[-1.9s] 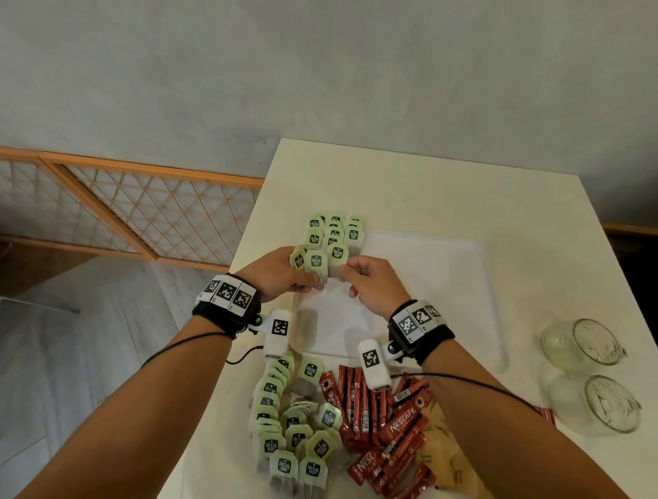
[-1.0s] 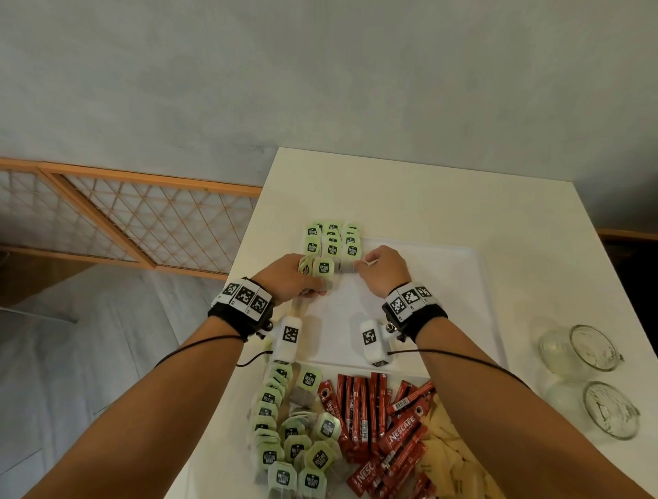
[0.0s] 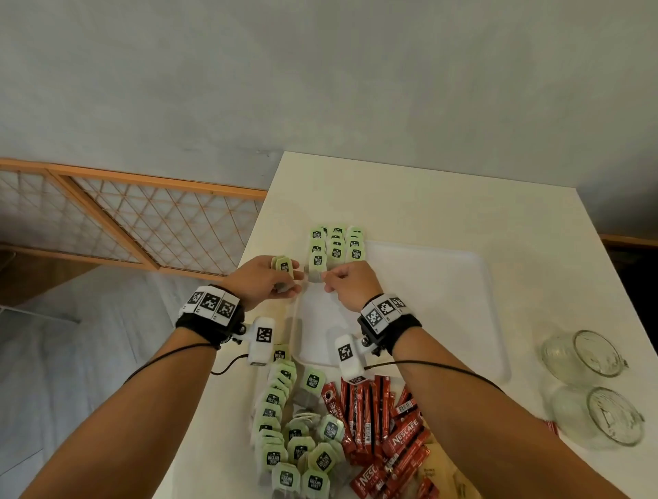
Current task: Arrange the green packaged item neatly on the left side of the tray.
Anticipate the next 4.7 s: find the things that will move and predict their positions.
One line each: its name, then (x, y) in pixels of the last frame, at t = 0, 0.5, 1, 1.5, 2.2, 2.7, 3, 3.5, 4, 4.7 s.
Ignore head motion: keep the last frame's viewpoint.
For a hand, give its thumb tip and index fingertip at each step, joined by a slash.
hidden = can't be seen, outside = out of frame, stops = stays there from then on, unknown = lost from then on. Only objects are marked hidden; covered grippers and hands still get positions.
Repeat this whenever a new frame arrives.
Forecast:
green tea bag: (284, 268) (296, 274) (318, 280) (335, 264) stops
green tea bag: hidden (282, 269) (297, 274) (296, 273) (313, 274) (350, 262) (357, 263) (352, 264) stops
left hand: (288, 285)/(298, 273) (293, 280)/(303, 281) (316, 281)/(318, 283) (302, 290)/(314, 281) (311, 282)/(318, 283) (333, 275)/(331, 273) (321, 280)/(330, 278) (323, 280)/(329, 278) (321, 280)/(328, 278) (322, 291)/(320, 280)
right hand: (325, 273)/(326, 289) (314, 273)/(331, 294) (321, 291)/(322, 302) (344, 276)/(340, 287) (339, 276)/(334, 287) (357, 272)/(355, 285) (361, 273)/(368, 291) (346, 277)/(350, 274) (338, 283)/(347, 256) (346, 290)/(361, 267)

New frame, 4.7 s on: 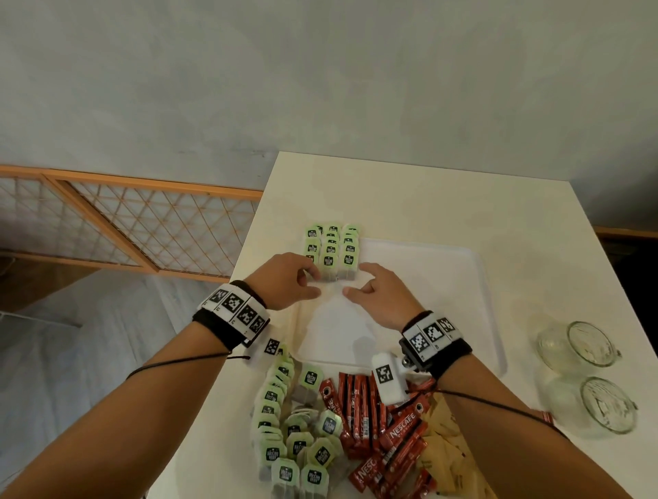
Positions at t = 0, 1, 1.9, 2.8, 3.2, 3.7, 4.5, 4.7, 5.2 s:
green tea bag: hidden hidden (303, 372) (326, 367) (337, 335) (331, 316) (310, 273) stops
green tea bag: hidden hidden hidden hidden hidden (307, 322) (284, 290) (291, 291) (307, 291)
left hand: (319, 290)/(317, 279) (290, 379)/(276, 367) (309, 349)/(305, 346) (321, 324)/(328, 320) (327, 317)/(337, 320) (326, 325)/(323, 312) (287, 299)/(293, 282) (291, 296)/(294, 282) (306, 295)/(307, 287)
right hand: (342, 288)/(357, 265) (310, 369)/(309, 355) (306, 372)/(311, 368) (330, 364)/(338, 369) (344, 335)/(347, 339) (331, 333)/(330, 346) (313, 286)/(319, 302) (308, 285)/(320, 303) (314, 307)/(312, 318)

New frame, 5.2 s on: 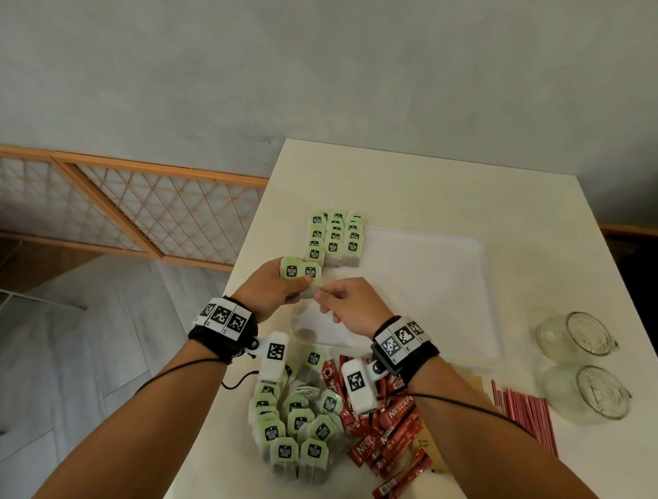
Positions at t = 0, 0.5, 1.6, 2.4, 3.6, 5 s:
green tea bag: (311, 274) (336, 257) stops
green tea bag: hidden (295, 271) (321, 271) (352, 259) stops
green tea bag: hidden hidden (303, 266) (309, 270) (312, 276) (324, 285)
left hand: (310, 278)/(311, 270) (296, 284)/(304, 268) (319, 278)/(322, 267) (315, 278)/(325, 267) (329, 279)/(333, 276) (317, 288)/(316, 287)
right hand: (318, 289)/(316, 300) (340, 269)/(337, 277) (326, 283)/(325, 296) (357, 266)/(359, 277) (331, 282)/(333, 281) (330, 291)/(329, 304)

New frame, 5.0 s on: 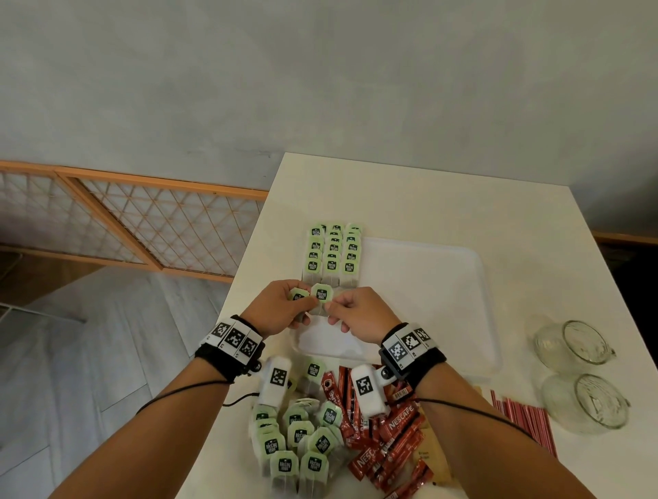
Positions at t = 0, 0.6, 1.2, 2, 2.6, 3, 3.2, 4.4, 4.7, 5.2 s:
green tea bag: (322, 296) (310, 280) stops
green tea bag: (298, 297) (287, 287) (311, 290) (331, 279) stops
green tea bag: hidden hidden hidden hidden (314, 370) (314, 370) (314, 370) (323, 381) (322, 381) (331, 374)
green tea bag: hidden hidden hidden hidden hidden hidden hidden (275, 391) (277, 392) (290, 382)
left hand: (315, 299)/(314, 299) (285, 288)/(294, 290) (308, 290)/(309, 283) (302, 297)/(309, 290) (302, 294)/(308, 285) (315, 327)/(310, 323) (318, 378)/(310, 364) (280, 403)/(281, 367) (278, 403)/(281, 379) (300, 364)/(291, 369)
right hand: (328, 303)/(327, 315) (316, 287)/(318, 301) (316, 300)/(319, 315) (330, 289)/(338, 301) (333, 289)/(340, 297) (333, 323)/(335, 332) (331, 358)/(331, 363) (314, 391)/(332, 395) (314, 388)/(334, 397) (324, 378)/(323, 382)

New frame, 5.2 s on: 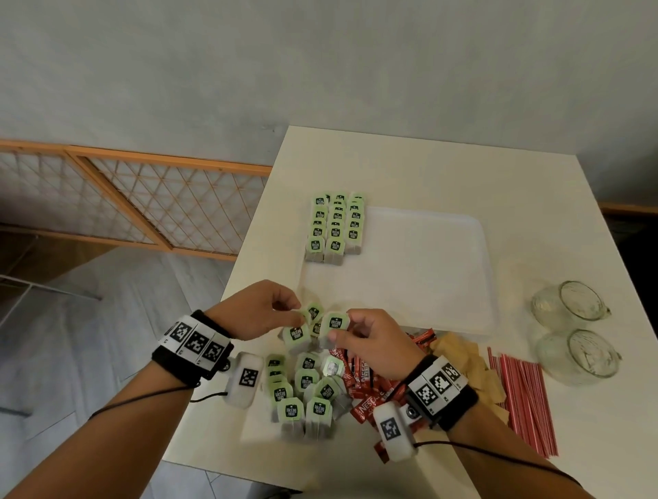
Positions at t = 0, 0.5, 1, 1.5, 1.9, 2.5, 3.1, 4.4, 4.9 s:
green tea bag: (334, 325) (337, 304) (345, 301) (354, 300) (365, 254) (354, 247) stops
green tea bag: hidden hidden hidden (330, 283) (318, 266) (318, 253) (320, 253) (314, 252) (314, 250)
green tea bag: hidden hidden hidden hidden hidden hidden hidden (298, 251) (317, 254)
green tea bag: (296, 334) (314, 307) (322, 302) (310, 288) (301, 271) (302, 257) (298, 255) (287, 260) (285, 260)
left hand: (306, 319)/(298, 324) (329, 287)/(335, 298) (347, 317)/(349, 308) (336, 295)/(338, 295) (322, 280)/(324, 275) (326, 269)/(325, 262) (321, 266)/(320, 254) (303, 276)/(313, 258) (310, 263)/(310, 263)
right hand: (328, 330)/(327, 334) (336, 310)/(336, 320) (348, 305)/(349, 304) (352, 306)/(357, 321) (364, 259)/(380, 277) (354, 253)/(366, 246) (334, 271)/(332, 279) (317, 248)/(312, 259) (326, 247)/(324, 259)

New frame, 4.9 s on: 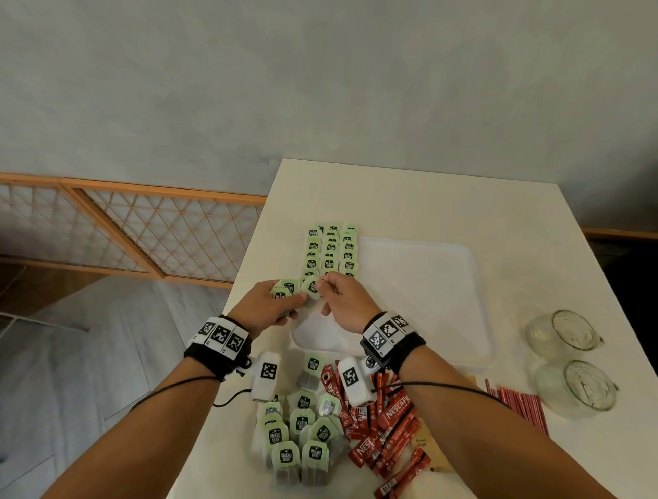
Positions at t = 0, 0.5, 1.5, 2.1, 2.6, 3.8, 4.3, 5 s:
green tea bag: (311, 287) (325, 276) (328, 286) (328, 285) (328, 285) (328, 285) (328, 285) hidden
green tea bag: (289, 287) (293, 283) (289, 282) (293, 270) (296, 268) (345, 272) (345, 288) hidden
green tea bag: hidden hidden hidden hidden hidden (310, 280) (308, 279) (325, 280)
green tea bag: (280, 294) (284, 291) (282, 291) (288, 278) (289, 277) (306, 288) stops
left hand: (305, 296)/(305, 297) (308, 290)/(310, 292) (302, 297)/(300, 295) (304, 284)/(302, 280) (305, 286)/(306, 275) (322, 293)/(326, 292) (315, 293)/(312, 285) (319, 289)/(321, 291)
right hand: (320, 280)/(318, 292) (320, 285)/(332, 302) (335, 291)/(347, 309) (350, 283)/(348, 292) (347, 270)/(354, 266) (348, 277)/(355, 292) (348, 294)/(355, 303) (332, 280)/(336, 291)

